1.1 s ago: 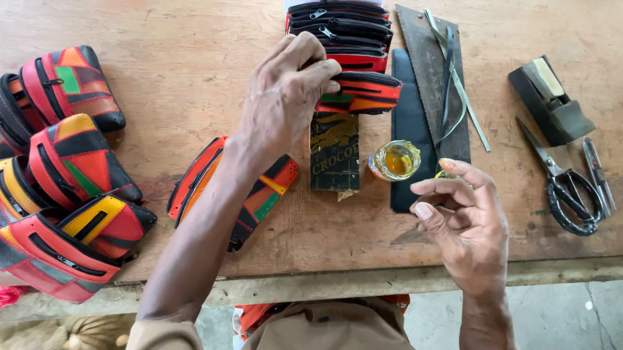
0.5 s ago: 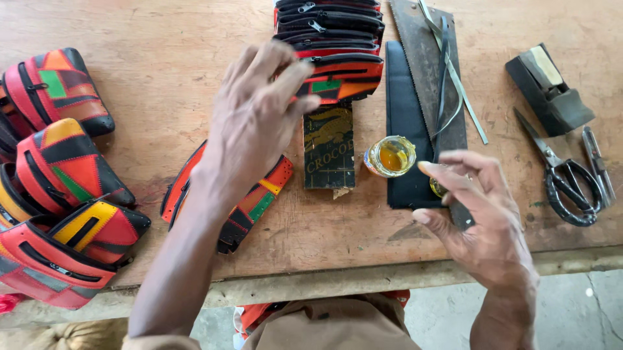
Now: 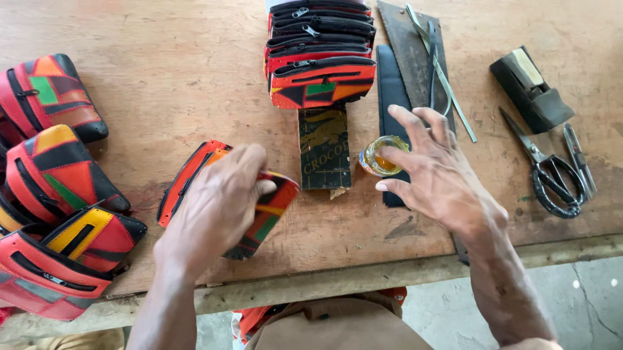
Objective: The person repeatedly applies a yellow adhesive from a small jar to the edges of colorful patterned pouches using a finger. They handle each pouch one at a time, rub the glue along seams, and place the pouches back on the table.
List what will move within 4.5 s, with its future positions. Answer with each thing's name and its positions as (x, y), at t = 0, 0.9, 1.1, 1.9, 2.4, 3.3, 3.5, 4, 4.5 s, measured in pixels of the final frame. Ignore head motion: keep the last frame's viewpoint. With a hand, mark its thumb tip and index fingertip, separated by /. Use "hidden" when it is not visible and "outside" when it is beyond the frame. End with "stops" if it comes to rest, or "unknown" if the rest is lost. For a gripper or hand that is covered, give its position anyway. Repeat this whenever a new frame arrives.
red and orange patchwork zip pouch: (257, 214) (279, 184) (291, 200) (307, 201) (310, 202) (301, 235) (301, 234) (306, 240) (313, 227)
left hand: (267, 185)/(260, 174) (292, 180)/(277, 150) (304, 193)/(294, 170) (305, 206)/(303, 171) (306, 206)/(306, 172) (323, 246)/(331, 207) (322, 247)/(331, 206) (334, 242)/(316, 189) (305, 223)/(321, 208)
right hand: (379, 193)/(383, 158) (422, 217)/(454, 181) (347, 246)/(351, 195) (329, 238)/(331, 198) (335, 235)/(334, 199) (348, 230)/(343, 207) (345, 252)/(335, 223) (416, 242)/(473, 152) (343, 214)/(375, 149)

